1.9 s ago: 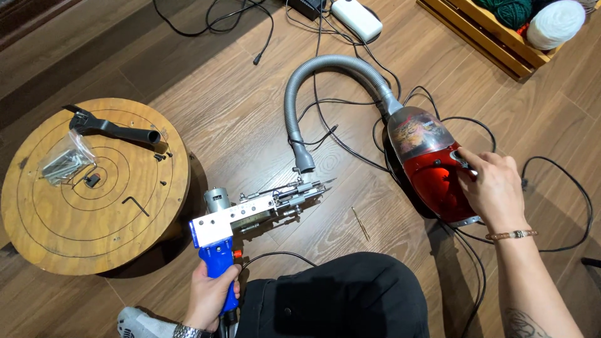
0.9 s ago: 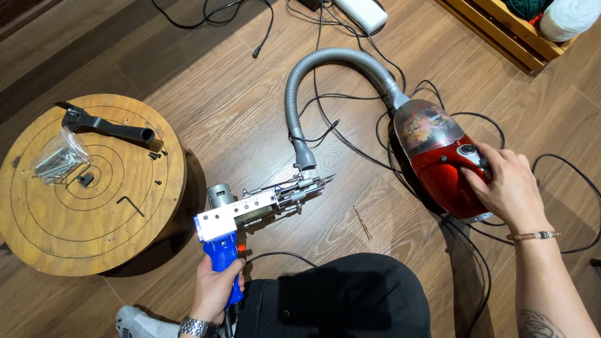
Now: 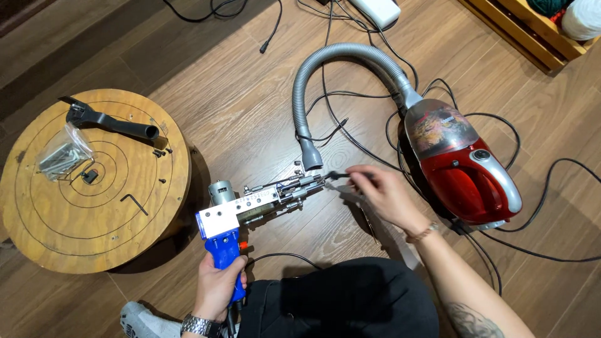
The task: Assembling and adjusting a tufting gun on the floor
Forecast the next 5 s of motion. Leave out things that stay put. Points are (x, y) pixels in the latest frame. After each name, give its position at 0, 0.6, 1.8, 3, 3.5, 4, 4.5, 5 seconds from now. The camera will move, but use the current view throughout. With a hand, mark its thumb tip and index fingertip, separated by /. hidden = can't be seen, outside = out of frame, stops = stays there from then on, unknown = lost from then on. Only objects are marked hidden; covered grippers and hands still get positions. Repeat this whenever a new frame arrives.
small black cleaning brush: (344, 176) (340, 175) (330, 182) (340, 175) (334, 177) (332, 182) (329, 188) (340, 167)
right hand: (352, 178)/(345, 173) (335, 179)/(335, 175) (326, 185)/(323, 184) (339, 174)/(336, 172) (337, 181)/(332, 176) (326, 185)/(322, 181) (324, 194)/(320, 187) (338, 164)/(339, 167)

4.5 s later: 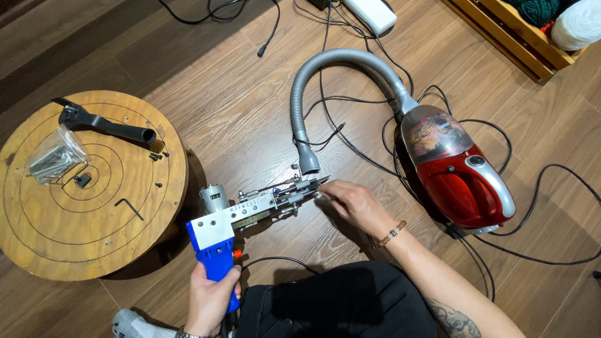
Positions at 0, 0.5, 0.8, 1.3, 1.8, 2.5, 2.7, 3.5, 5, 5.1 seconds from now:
blue and silver tufting gun: (246, 210) (250, 212) (252, 212) (255, 216) (260, 220) (255, 218) (258, 219) (266, 220) (281, 239) (283, 241)
small black cleaning brush: (328, 193) (338, 172) (333, 174) (333, 174) (325, 184) (319, 187) (319, 189) (343, 173) (360, 157) (358, 173)
left hand: (239, 267)/(228, 262) (239, 265)/(229, 262) (237, 265)/(229, 252) (236, 265)/(232, 251) (241, 266)/(235, 264) (236, 266)/(231, 255) (236, 266)/(232, 257) (228, 273)/(218, 277) (245, 276)/(236, 268) (242, 279)/(239, 266)
right hand: (322, 199)/(319, 192) (336, 169)/(337, 172) (332, 166)/(336, 175) (331, 172)/(331, 178) (316, 185)/(318, 186) (311, 193)/(305, 187) (315, 193)/(312, 188) (345, 169)/(343, 171) (355, 158)/(349, 169) (352, 177)/(342, 182)

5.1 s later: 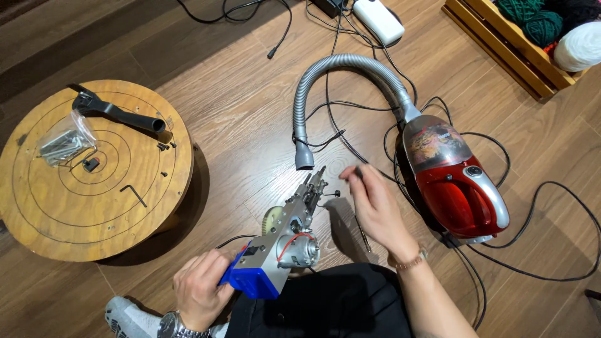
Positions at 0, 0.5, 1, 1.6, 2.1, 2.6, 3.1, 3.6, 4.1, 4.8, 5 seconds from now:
blue and silver tufting gun: (281, 236) (290, 237) (292, 215) (303, 202) (291, 196) (293, 199) (294, 196) stops
small black cleaning brush: (358, 173) (338, 231) (329, 242) (333, 229) (325, 221) (311, 155) (311, 162) (327, 165) (311, 177) (309, 181) (327, 160)
left hand: (239, 269)/(236, 257) (243, 274)/(236, 262) (272, 255)/(259, 240) (288, 241)/(279, 226) (269, 230)/(262, 224) stops
right hand: (352, 176)/(342, 180) (334, 230)/(322, 237) (329, 208)/(323, 211) (330, 193)/(334, 206) (331, 188)/(322, 200) (305, 147)/(303, 162) (307, 154)/(305, 170) (322, 155)/(330, 165) (307, 172)/(309, 177) (317, 191)/(313, 191) (322, 154)/(322, 155)

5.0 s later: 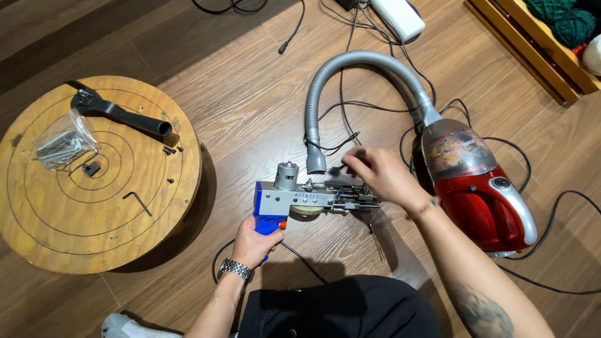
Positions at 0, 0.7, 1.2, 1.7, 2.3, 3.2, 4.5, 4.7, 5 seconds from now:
blue and silver tufting gun: (303, 199) (304, 199) (306, 202) (306, 201) (305, 202) (306, 201) (302, 202) (296, 201) (289, 199)
small black cleaning brush: (347, 165) (330, 162) (326, 157) (308, 162) (306, 166) (333, 168) (343, 158) (352, 169) (382, 177)
left hand: (281, 233)/(276, 229) (282, 234)/(275, 229) (281, 236)/(275, 231) (281, 235)/(275, 230) (283, 235)/(277, 231) (281, 234)/(277, 230) (280, 236)/(273, 231) (273, 233)/(264, 228) (268, 235)/(257, 227)
right hand: (343, 159)/(341, 160) (327, 157)/(326, 165) (323, 152)/(326, 163) (300, 160)/(305, 171) (299, 166)/(309, 179) (328, 167)/(332, 178) (339, 150)/(343, 163) (346, 164)/(351, 173) (378, 182)/(368, 190)

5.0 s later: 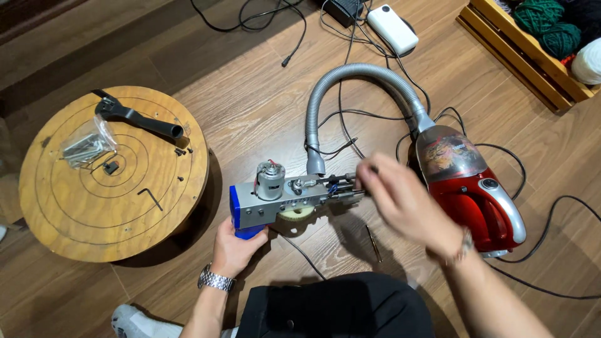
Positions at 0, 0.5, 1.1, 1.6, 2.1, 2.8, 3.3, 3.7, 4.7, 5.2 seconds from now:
blue and silver tufting gun: (288, 198) (314, 222) (337, 237) (327, 218) (317, 220) (307, 231) (298, 239) (295, 241) stops
small black cleaning brush: (368, 172) (361, 238) (372, 231) (379, 227) (361, 179) (347, 166) (338, 163) (335, 166) (327, 174) (325, 178)
left hand: (268, 231)/(258, 223) (259, 255)/(255, 243) (305, 271)/(280, 259) (271, 237)/(275, 239) (262, 240)/(266, 230) (258, 261)/(259, 242) (249, 265)/(249, 253) (249, 269)/(246, 257) (246, 262)/(243, 258) (243, 263)/(243, 259)
right hand: (364, 175)/(356, 184) (358, 234)/(339, 243) (364, 234)/(359, 236) (381, 211)/(372, 232) (360, 175)/(355, 177) (339, 159)/(343, 177) (336, 153)/(353, 167) (334, 158)/(346, 170) (321, 172)/(344, 182) (317, 178)/(327, 191)

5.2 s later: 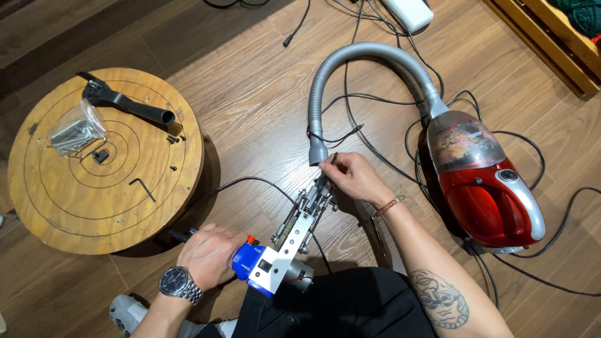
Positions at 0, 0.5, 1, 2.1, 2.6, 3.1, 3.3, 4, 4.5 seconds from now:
blue and silver tufting gun: (292, 235) (291, 233) (290, 231) (286, 230) (284, 225) (280, 204) (277, 198) (284, 195) (286, 190)
small black cleaning brush: (328, 167) (329, 165) (325, 173) (328, 171) (333, 172) (362, 155) (361, 152) (347, 164) (335, 172)
left hand: (241, 255)/(242, 251) (245, 257)/(239, 255) (249, 254)/(240, 255) (247, 255)/(236, 260) (245, 258)/(236, 257) (253, 250)/(254, 222) (254, 245)/(248, 248) (264, 236)/(250, 249) (261, 238)/(257, 245)
right hand: (320, 167)/(331, 181) (323, 162)/(342, 176) (316, 174)/(320, 184) (318, 170)/(325, 184) (325, 171)/(321, 174) (359, 149)/(358, 153) (362, 146)/(359, 151) (341, 161)/(339, 165) (338, 179)/(334, 174)

